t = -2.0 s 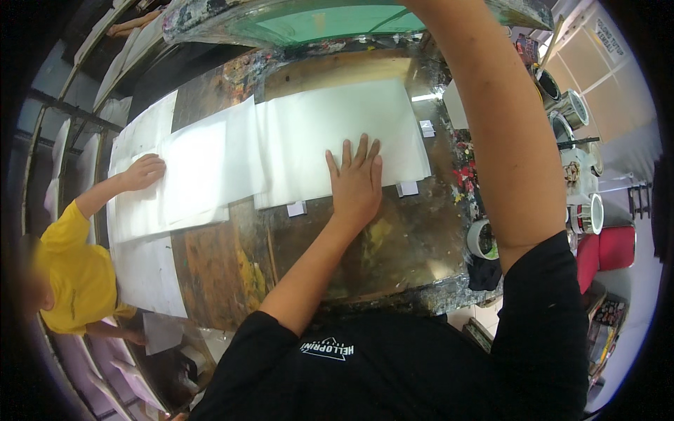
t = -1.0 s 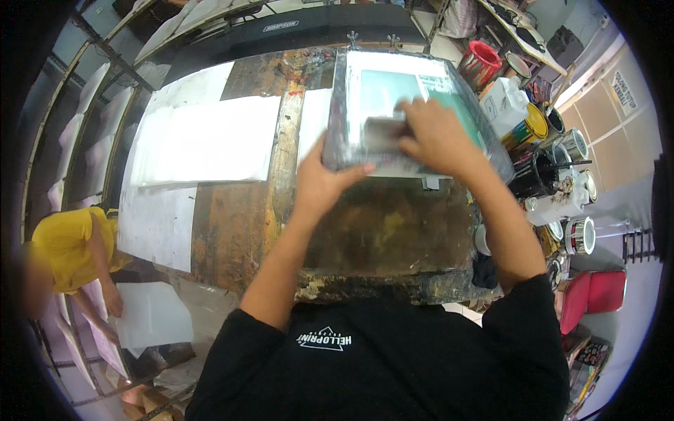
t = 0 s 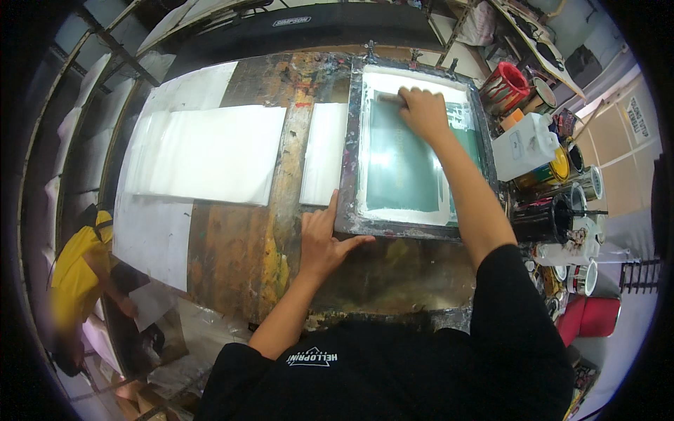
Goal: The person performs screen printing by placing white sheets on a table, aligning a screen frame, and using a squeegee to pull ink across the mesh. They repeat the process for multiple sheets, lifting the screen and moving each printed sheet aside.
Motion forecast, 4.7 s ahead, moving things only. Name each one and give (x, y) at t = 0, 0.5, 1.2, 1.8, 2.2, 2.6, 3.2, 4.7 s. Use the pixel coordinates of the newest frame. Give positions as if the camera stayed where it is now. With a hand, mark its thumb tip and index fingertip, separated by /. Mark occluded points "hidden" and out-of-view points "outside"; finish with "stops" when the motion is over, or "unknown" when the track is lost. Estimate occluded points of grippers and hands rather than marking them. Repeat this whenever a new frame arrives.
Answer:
screen printing frame with green mesh: (415, 151) (434, 139) (460, 62) (471, 81) (475, 71) (471, 68) (464, 90) (419, 153)
wooden squeegee: (402, 99) (420, 158) (458, 3) (457, 21) (452, 26) (447, 31) (439, 38) (408, 196)
translucent white sheet: (323, 154) (323, 154) (395, 160) (246, 167) stops
left hand: (370, 242)/(334, 190) (386, 193)/(334, 140) (370, 167)/(336, 142) (416, 206)/(414, 175) (420, 197)/(416, 173) (430, 203)/(430, 178) (395, 162)/(366, 125) (378, 225)/(337, 180)
right hand: (402, 109)/(402, 98) (402, 161)/(446, 151) outside/(473, 27) (417, 4)/(460, 39) outside/(474, 34) outside/(468, 17) (411, 27)/(461, 64) (405, 209)/(423, 191)

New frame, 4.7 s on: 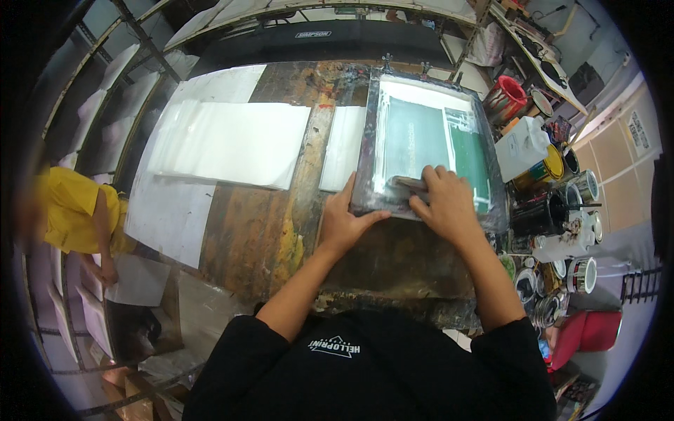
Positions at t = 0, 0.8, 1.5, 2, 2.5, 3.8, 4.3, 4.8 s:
screen printing frame with green mesh: (427, 147) (453, 68) (459, 80) (463, 67) (465, 71) (422, 153) (429, 147) (449, 97)
wooden squeegee: (416, 185) (442, 28) (449, 38) hidden hidden (409, 100) (415, 176) (448, 71)
translucent white sheet: (342, 149) (404, 152) (139, 253) (139, 253) (139, 253) (139, 253) (139, 253) hidden
translucent white sheet: hidden hidden (400, 157) (398, 158) (400, 159) (343, 149) (343, 149) (397, 153)
left hand: (389, 210)/(354, 169) (396, 200)/(357, 166) (412, 199)/(414, 168) (429, 191)/(427, 172) (438, 201)/(438, 180) (380, 234)/(352, 184) (381, 224)/(351, 180) (398, 204)/(358, 155)
right hand: (413, 197)/(429, 181) (436, 14)/(472, 50) (429, 27)/(464, 57) (430, 0)/(472, 48) outside/(473, 45) (413, 105)/(410, 96) (416, 187)/(421, 173) (427, 68)/(463, 75)

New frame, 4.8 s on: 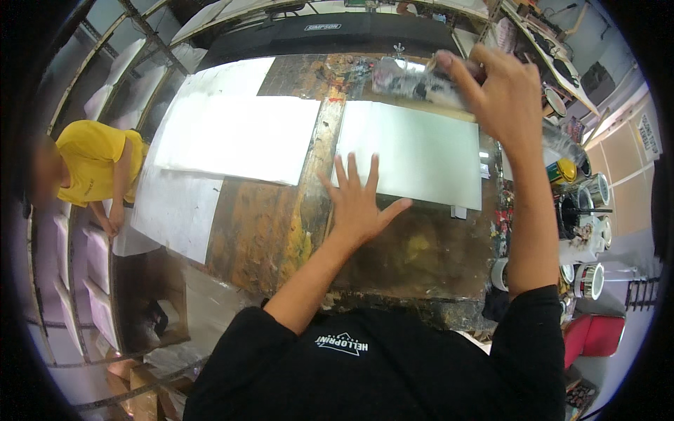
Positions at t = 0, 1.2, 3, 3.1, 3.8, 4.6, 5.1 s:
screen printing frame with green mesh: (463, 95) (480, 81) (435, 155) (434, 154) (438, 147) (463, 59) (477, 82)
wooden squeegee: (463, 67) (465, 33) (418, 150) (420, 138) (425, 179) (457, 15) (461, 38)
translucent white sheet: (409, 151) (127, 207) (127, 207) (127, 207) (127, 207) hidden hidden
translucent white sheet: hidden (410, 152) (355, 145) (355, 145) (355, 145) (412, 146) (325, 137)
left hand: (409, 203)/(369, 151) (442, 195)/(438, 170) (388, 235)/(361, 185) (388, 235)/(361, 185) (390, 222)/(362, 174) (409, 199)/(374, 158) (334, 152)/(320, 123)
right hand: (442, 64)/(478, 72) (438, 26)/(477, 53) (425, 169)/(422, 155) (425, 152)/(423, 140) (424, 186)/(433, 171) (448, 5)/(481, 40) (436, 25)/(480, 50)

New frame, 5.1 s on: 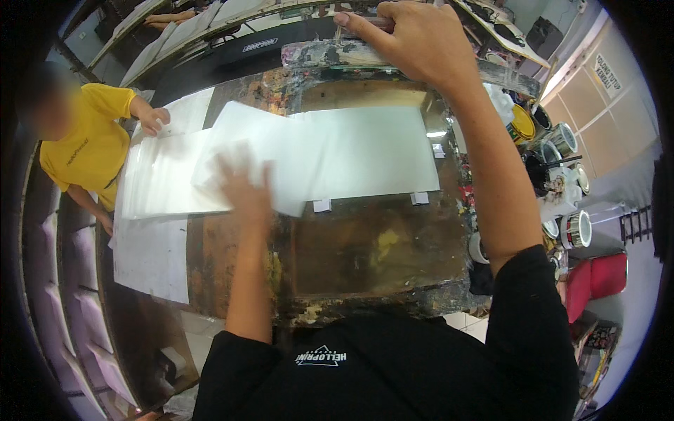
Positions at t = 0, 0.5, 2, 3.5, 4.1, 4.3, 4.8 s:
screen printing frame with green mesh: (400, 65) (398, 55) (382, 141) (386, 60) (396, 52) (393, 61) (391, 58)
wooden squeegee: (374, 25) hidden (375, 199) (373, 31) (374, 8) (379, 18) (371, 20)
translucent white sheet: (263, 158) (242, 148) hidden hidden hidden hidden hidden
translucent white sheet: (366, 151) (364, 151) (302, 156) (352, 150) (358, 148) (342, 157) (297, 150)
left hand: (282, 168)/(263, 144) (400, 185)/(398, 164) (355, 230)/(316, 192) (365, 215)/(319, 180) (365, 183)/(321, 157) (362, 180)/(321, 158) (248, 166)/(227, 148)
right hand: (343, 20)/(399, 32) (339, 3)/(399, 37) (384, 203)/(376, 189) (356, 28)/(400, 40) (359, 5)/(386, 5) (357, 18)/(387, 16) (352, 19)/(393, 28)

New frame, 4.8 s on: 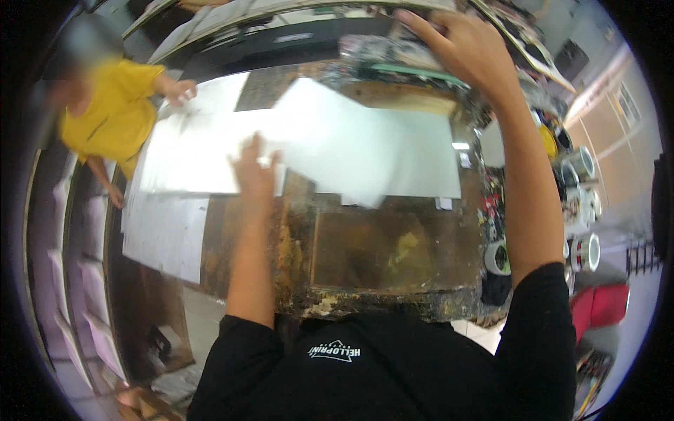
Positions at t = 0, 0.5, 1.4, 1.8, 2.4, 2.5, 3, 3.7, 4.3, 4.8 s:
screen printing frame with green mesh: (437, 65) (445, 63) (447, 73) (442, 107) (415, 146) (414, 145) (414, 140) (434, 84) (442, 66) (447, 67)
wooden squeegee: (421, 27) hidden hidden (421, 71) (397, 164) (397, 127) (403, 116) (427, 55) (422, 21) (422, 23)
translucent white sheet: (332, 142) (136, 154) (136, 154) (136, 154) (136, 154) (136, 154) hidden hidden hidden hidden
translucent white sheet: (421, 153) (401, 150) (394, 153) (337, 150) (337, 150) (337, 150) (337, 150) (390, 150) (398, 147) (313, 144)
left hand: (279, 152)/(259, 132) (422, 194)/(423, 172) (423, 186)/(422, 172) (386, 149)/(352, 112) (377, 232)/(345, 184) (378, 233)/(345, 184) (380, 228)/(344, 179) (333, 172)/(324, 168) (347, 146)/(336, 129) (364, 172)/(356, 149)
right hand: (406, 24)/(440, 38) outside/(447, 26) (400, 10)/(441, 36) (400, 79)/(431, 65) (405, 173)/(401, 156) (403, 137)/(400, 124) (407, 126)/(406, 116) (412, 50)/(448, 61) (412, 10)/(447, 37) (404, 8)/(444, 39)

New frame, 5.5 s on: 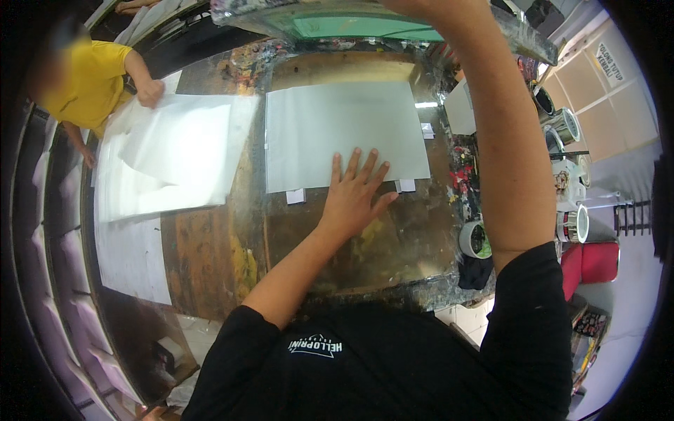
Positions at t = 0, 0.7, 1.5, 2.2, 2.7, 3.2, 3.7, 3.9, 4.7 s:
screen printing frame with green mesh: (379, 23) (385, 32) (364, 121) (364, 117) (379, 60) outside (353, 18) stops
wooden squeegee: outside outside (346, 108) (354, 142) (351, 14) hidden hidden hidden hidden
translucent white sheet: (345, 135) (337, 137) (279, 139) (279, 139) (279, 139) (346, 127) (237, 111) (221, 106) (199, 88)
left hand: (392, 197)/(384, 163) (386, 171)/(349, 123) (337, 226)/(291, 180) (333, 218)/(285, 173) (298, 148)/(257, 120) (269, 141)/(267, 144) (163, 131)/(163, 134) (149, 143)/(142, 146) (146, 165)/(135, 165)
right hand: outside outside (356, 117)/(351, 104) (360, 153)/(364, 135) (314, 31)/(367, 18) outside outside outside outside

